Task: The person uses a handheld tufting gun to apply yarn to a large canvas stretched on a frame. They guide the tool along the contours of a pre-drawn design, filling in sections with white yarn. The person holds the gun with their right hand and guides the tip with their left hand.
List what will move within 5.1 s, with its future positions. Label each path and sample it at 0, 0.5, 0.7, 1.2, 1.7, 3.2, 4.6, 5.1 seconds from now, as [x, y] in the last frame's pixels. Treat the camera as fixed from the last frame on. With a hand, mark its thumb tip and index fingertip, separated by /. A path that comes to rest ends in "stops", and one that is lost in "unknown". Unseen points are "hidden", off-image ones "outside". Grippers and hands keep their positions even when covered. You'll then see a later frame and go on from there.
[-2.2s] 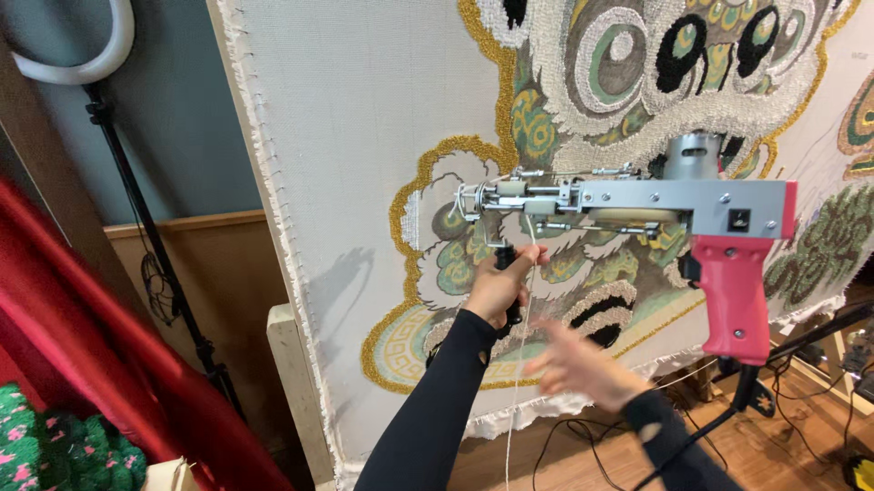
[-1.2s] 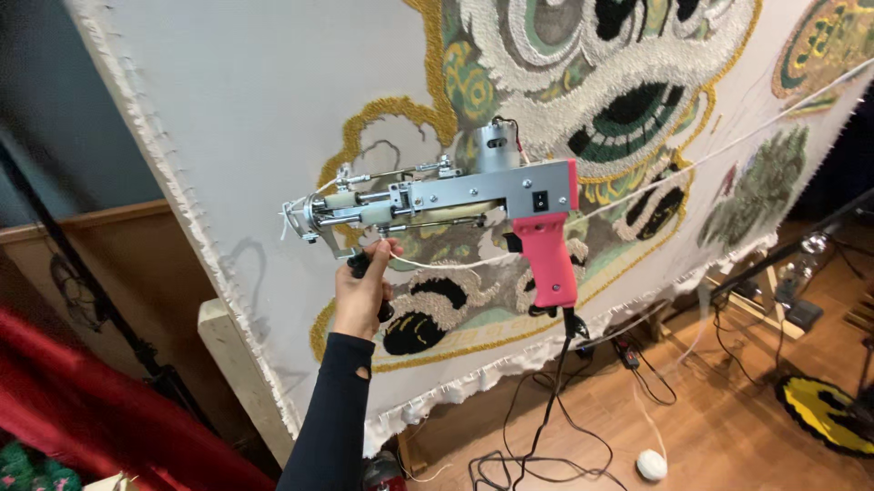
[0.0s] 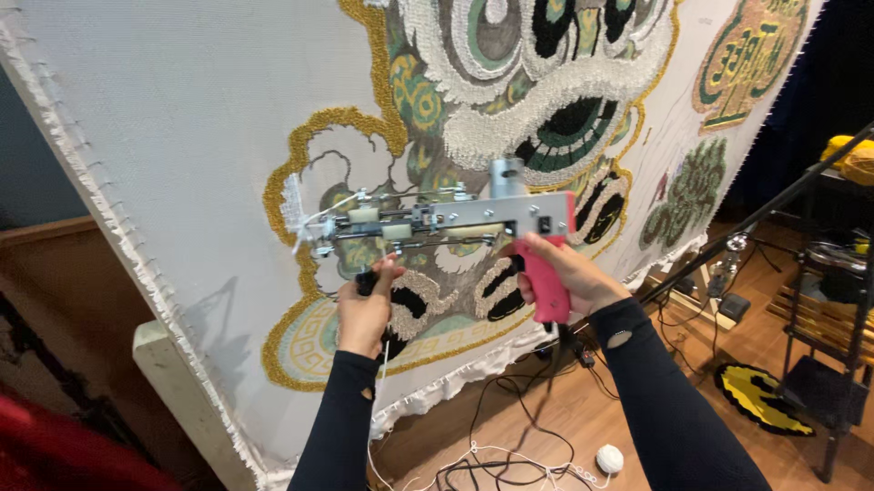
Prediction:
tufting gun with pink handle: [464, 218] [523, 215] [530, 219] [531, 230] [528, 231] [465, 263] [440, 259] [423, 268]
white yarn strand: [384, 361] [433, 351] [436, 351] [435, 361] [427, 363] [381, 383] stops
left hand: [391, 264]/[397, 260] [427, 248]/[433, 255] [435, 255]/[441, 262] [439, 270]/[444, 272] [439, 284]/[435, 290] [387, 297]/[370, 308] [362, 286]/[353, 294] [342, 283]/[322, 303]
right hand: [535, 237]/[512, 255] [573, 236]/[548, 245] [582, 245]/[556, 251] [588, 257]/[558, 269] [585, 259]/[555, 274] [505, 286]/[490, 300] [464, 288]/[460, 301] [425, 306]/[420, 314]

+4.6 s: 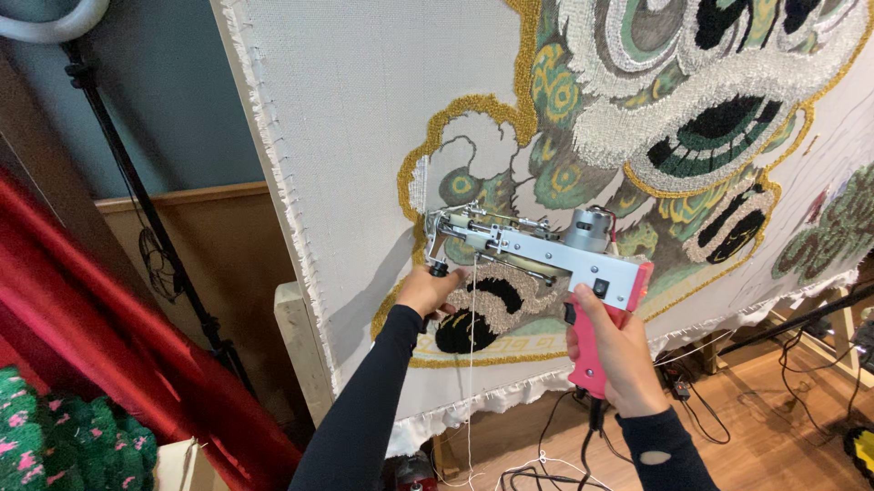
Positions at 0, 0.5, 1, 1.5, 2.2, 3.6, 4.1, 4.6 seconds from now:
tufting gun with pink handle: [553, 258] [534, 264] [533, 260] [535, 253] [546, 236] [564, 209] [625, 218] [632, 243]
white yarn strand: [472, 361] [467, 365] [469, 354] [472, 354] [495, 338] [485, 325] [509, 336] [514, 352]
left hand: [465, 272]/[453, 279] [444, 266]/[423, 283] [440, 259]/[421, 273] [441, 253]/[420, 271] [444, 237]/[422, 252] [454, 210]/[433, 226] [519, 228]/[525, 227] [521, 248]/[526, 249]
right hand: [583, 292]/[572, 305] [540, 304]/[531, 312] [535, 301]/[531, 314] [538, 294]/[533, 310] [548, 281]/[538, 294] [565, 257]/[553, 264] [655, 273]/[614, 278] [670, 303]/[625, 306]

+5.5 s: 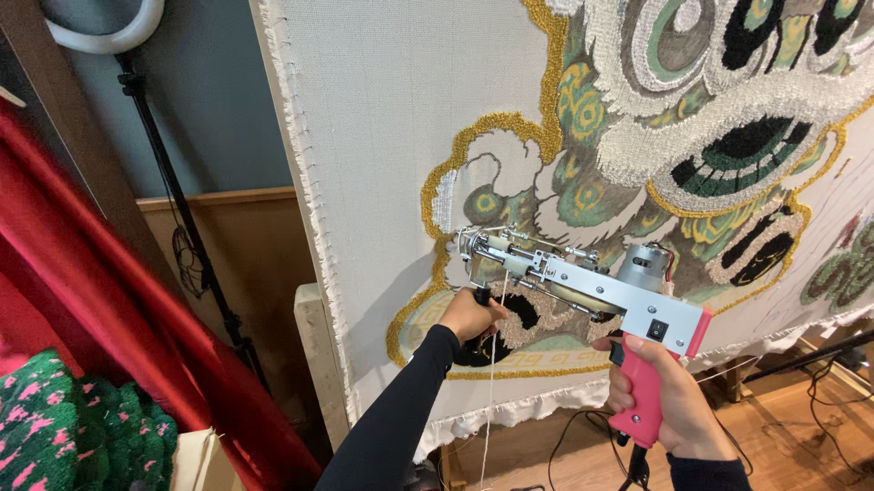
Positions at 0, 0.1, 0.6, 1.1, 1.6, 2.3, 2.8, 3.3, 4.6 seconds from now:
tufting gun with pink handle: [601, 292] [602, 293] [610, 301] [611, 300] [603, 300] [590, 295] [581, 287] [549, 289] [545, 276]
white yarn strand: [492, 382] [492, 382] [495, 385] [491, 380] [486, 382] [481, 381] [478, 377] [465, 371] [487, 360]
left hand: [505, 311]/[499, 313] [507, 310]/[499, 310] [512, 304]/[508, 310] [504, 306]/[505, 312] [497, 310]/[499, 316] [497, 306]/[491, 315] [492, 297]/[485, 305] [475, 284]/[471, 292] [451, 262]/[442, 268]
right hand: [635, 339]/[601, 346] [635, 341]/[601, 348] [645, 350]/[605, 355] [649, 350]/[603, 356] [638, 349]/[596, 356] [623, 342]/[583, 352] [607, 332]/[571, 343] [552, 334]/[538, 333] [541, 318]/[538, 328]

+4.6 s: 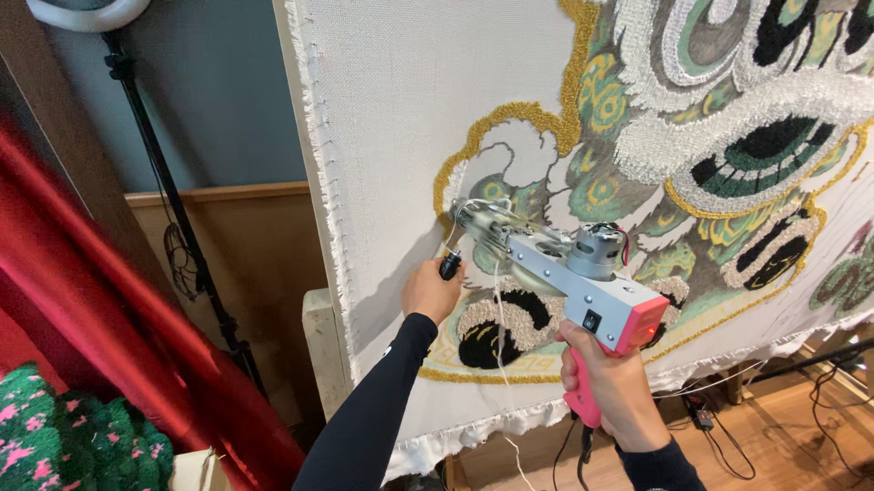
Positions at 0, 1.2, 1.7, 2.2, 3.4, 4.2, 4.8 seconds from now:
tufting gun with pink handle: [567, 281] [581, 251] [584, 245] [586, 238] [614, 247] [673, 289] [643, 302]
white yarn strand: [501, 368] [560, 282] [551, 305] [555, 314] [570, 329] [580, 378] [548, 395]
left hand: [463, 265]/[452, 271] [466, 238]/[453, 250] [466, 231]/[449, 245] [464, 227]/[450, 235] [510, 241]/[496, 234] [568, 281]/[563, 286] [541, 303]/[544, 305]
right hand: [568, 328]/[564, 339] [580, 300]/[573, 313] [583, 294]/[570, 304] [586, 289]/[568, 298] [630, 307]/[599, 301] [711, 361]/[667, 345] [683, 366]/[638, 361]

